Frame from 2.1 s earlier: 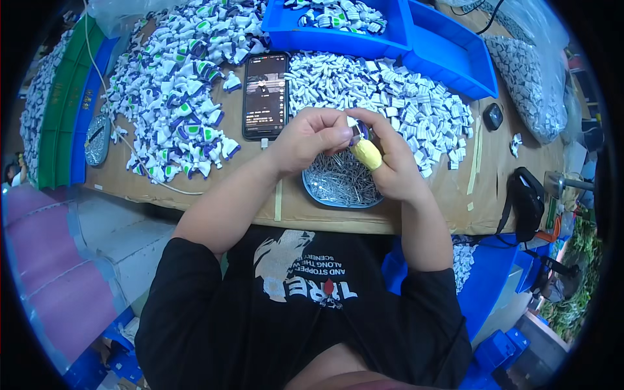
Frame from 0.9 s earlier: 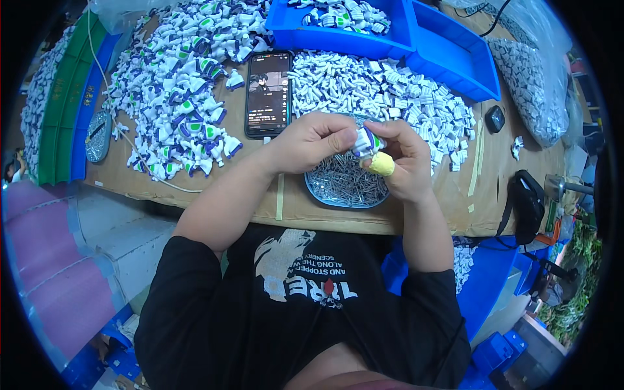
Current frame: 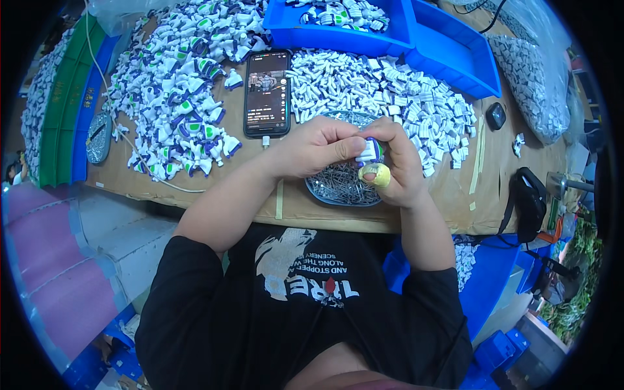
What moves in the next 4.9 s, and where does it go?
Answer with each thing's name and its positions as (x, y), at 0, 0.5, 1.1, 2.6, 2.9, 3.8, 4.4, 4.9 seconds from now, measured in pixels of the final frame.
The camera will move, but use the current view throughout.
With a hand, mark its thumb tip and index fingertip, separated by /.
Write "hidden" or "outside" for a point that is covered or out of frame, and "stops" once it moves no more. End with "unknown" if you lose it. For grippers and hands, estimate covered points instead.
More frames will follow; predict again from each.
white, purple and green toy body: (371, 151) (366, 135) hidden hidden hidden hidden hidden hidden
white, purple and green toy body: (233, 79) (233, 79) (235, 82) (365, 120) (363, 120) (361, 104) (359, 107) (394, 98)
left hand: (362, 141)/(370, 158) (330, 96)/(330, 102) (227, 77)/(227, 72) (360, 133)/(360, 122) (358, 133)/(360, 123) (354, 118)/(349, 106) (354, 123)/(353, 114) (321, 87)/(331, 76)
right hand: (356, 183)/(360, 135) (351, 155)/(362, 125) (360, 132)/(360, 83) (377, 129)/(381, 120) (375, 136)/(373, 124) (370, 131)/(368, 117) (363, 139)/(366, 126) (375, 126)/(397, 86)

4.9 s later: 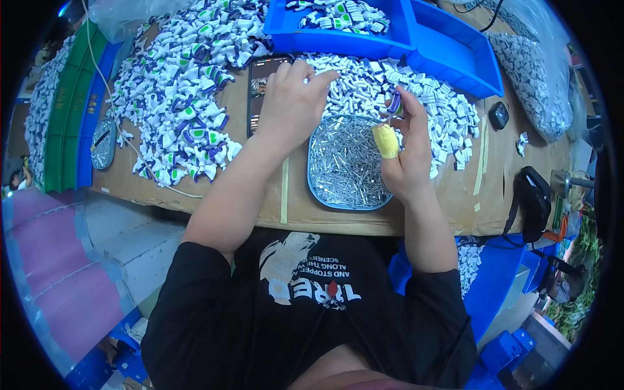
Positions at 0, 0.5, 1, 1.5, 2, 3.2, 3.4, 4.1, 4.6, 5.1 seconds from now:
white, purple and green toy body: (395, 102) (383, 113) (370, 118) (368, 120) (375, 120) (358, 152) (371, 137) (356, 133) (362, 124) (360, 138)
small white ribbed plastic piece: hidden (357, 110) (366, 120) (362, 114) (361, 122) hidden hidden hidden (348, 121) (356, 137)
left hand: (324, 92)/(332, 81) (353, 115)/(350, 109) (362, 129)/(357, 120) (359, 125)/(355, 119) (362, 128)/(366, 117) (362, 143)/(376, 112) (356, 142)/(356, 96) (354, 116)/(349, 124) (343, 98)/(351, 117) (358, 130)/(363, 135)
right hand: (377, 131)/(398, 89) (380, 134)/(378, 97) (371, 139)/(365, 107) (372, 145)/(360, 112) (374, 135)/(376, 110) (363, 165)/(344, 133) (371, 164)/(357, 124) (362, 143)/(360, 124) (360, 143)/(371, 118) (354, 148)/(359, 123)

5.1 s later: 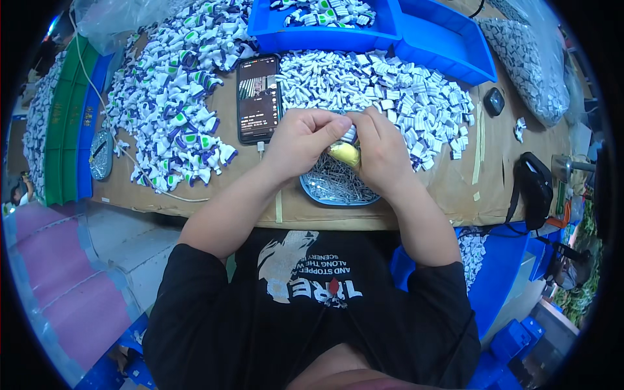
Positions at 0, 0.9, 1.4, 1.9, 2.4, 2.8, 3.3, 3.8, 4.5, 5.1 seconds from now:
white, purple and green toy body: hidden hidden hidden (232, 62) (227, 63) (239, 52) (347, 97) (345, 96) (352, 105) (345, 104)
left hand: (346, 124)/(352, 129) (343, 118)/(348, 134) (232, 50)/(227, 29) (222, 75)/(224, 61) (219, 73)/(217, 66) (236, 52)/(229, 47) (339, 110)/(337, 95) (338, 111)/(336, 97) (344, 122)/(344, 108) (338, 120)/(339, 110)
right hand: (344, 143)/(347, 117) (340, 142)/(347, 114) (339, 155)/(348, 114) (353, 179)/(331, 171) (358, 175)/(337, 169) (354, 164)/(341, 159) (345, 172)/(331, 158) (344, 155)/(342, 146) (363, 127)/(362, 116) (351, 136)/(352, 120)

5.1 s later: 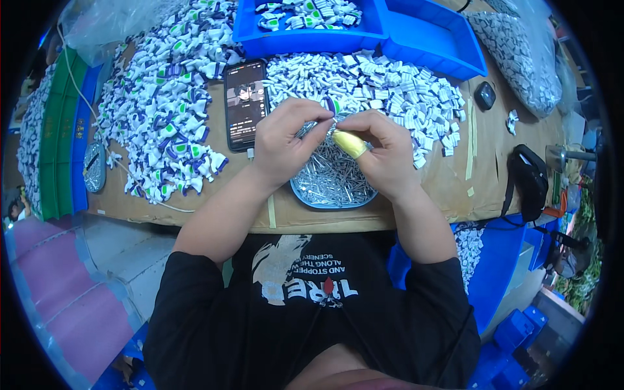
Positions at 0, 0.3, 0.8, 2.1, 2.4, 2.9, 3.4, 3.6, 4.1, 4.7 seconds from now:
white, purple and green toy body: (333, 107) (344, 118) (428, 86) (399, 102) (407, 143) (350, 118) (348, 125) (350, 122) (354, 121) (368, 112)
small white ribbed plastic piece: hidden hidden hidden hidden (353, 134) (337, 111) (338, 122) (343, 120) (346, 116) (325, 107)
left hand: (328, 124)/(327, 114) (331, 131)/(336, 122) (299, 107)/(298, 97) (323, 98)/(321, 89) (345, 123)/(349, 120) (332, 120)/(330, 112) (334, 129)/(332, 121) (336, 129)/(335, 121) (338, 130)/(339, 119) (323, 113)/(330, 91)
right hand: (341, 139)/(342, 123) (346, 138)/(343, 101) (419, 110)/(430, 77) (379, 124)/(399, 81) (380, 162)/(417, 115) (352, 137)/(342, 104) (351, 144)/(345, 115) (353, 139)/(346, 111) (349, 139)/(349, 109) (363, 128)/(353, 103)

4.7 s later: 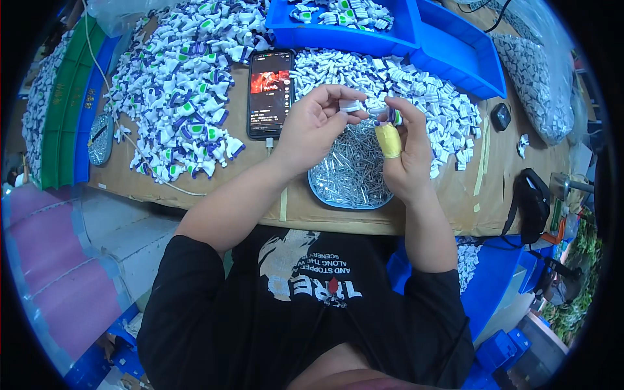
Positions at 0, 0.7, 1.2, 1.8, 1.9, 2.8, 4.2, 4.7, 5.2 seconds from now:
white, purple and green toy body: (393, 117) (372, 123) (366, 125) (370, 123) (373, 124) (369, 123) (370, 167) (365, 185) (375, 162)
small white ribbed plastic piece: (351, 106) (357, 112) (356, 115) (361, 124) (361, 122) (356, 119) (361, 165) (357, 184) (367, 160)
left hand: (349, 112)/(358, 91) (353, 118)/(358, 105) (350, 118)/(355, 105) (355, 122)/(364, 114) (357, 125)/(364, 115) (353, 121)/(357, 109) (359, 159)/(358, 171) (353, 190)/(370, 182) (371, 157)/(355, 174)
right hand: (386, 132)/(381, 107) (372, 139)/(373, 112) (370, 140)/(369, 117) (372, 140)/(376, 115) (375, 140)/(379, 110) (374, 146)/(371, 117) (361, 186)/(361, 148) (359, 205)/(358, 169) (356, 191)/(366, 148)

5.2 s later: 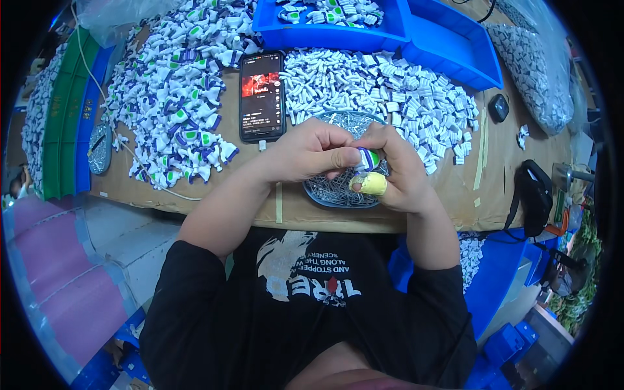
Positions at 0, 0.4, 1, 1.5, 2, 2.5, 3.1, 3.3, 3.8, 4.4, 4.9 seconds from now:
white, purple and green toy body: (367, 160) (364, 140) (361, 140) (353, 139) (356, 136) hidden hidden hidden hidden hidden hidden
small white ribbed plastic piece: (359, 159) (351, 135) (349, 134) (349, 138) (354, 135) hidden hidden hidden hidden hidden hidden
white, purple and green toy body: hidden hidden hidden hidden hidden hidden hidden hidden (218, 89) (283, 112) (342, 113)
left hand: (362, 155)/(348, 173) (354, 138)/(355, 142) (352, 141)/(353, 129) (354, 120)/(356, 142) (350, 116)/(353, 144) (275, 60)/(281, 31) (251, 119)/(232, 73) (247, 108)/(229, 70) (218, 89)/(215, 83) (293, 66)/(288, 99) (372, 107)/(362, 112)
right hand: (349, 190)/(357, 147) (350, 151)/(361, 126) (369, 145)/(366, 131) (340, 152)/(356, 124) (345, 143)/(361, 123) (348, 165)/(352, 133) (351, 179)/(339, 175) (357, 177)/(340, 172) (353, 165)/(335, 158) (369, 131)/(367, 121) (377, 122)/(376, 108)

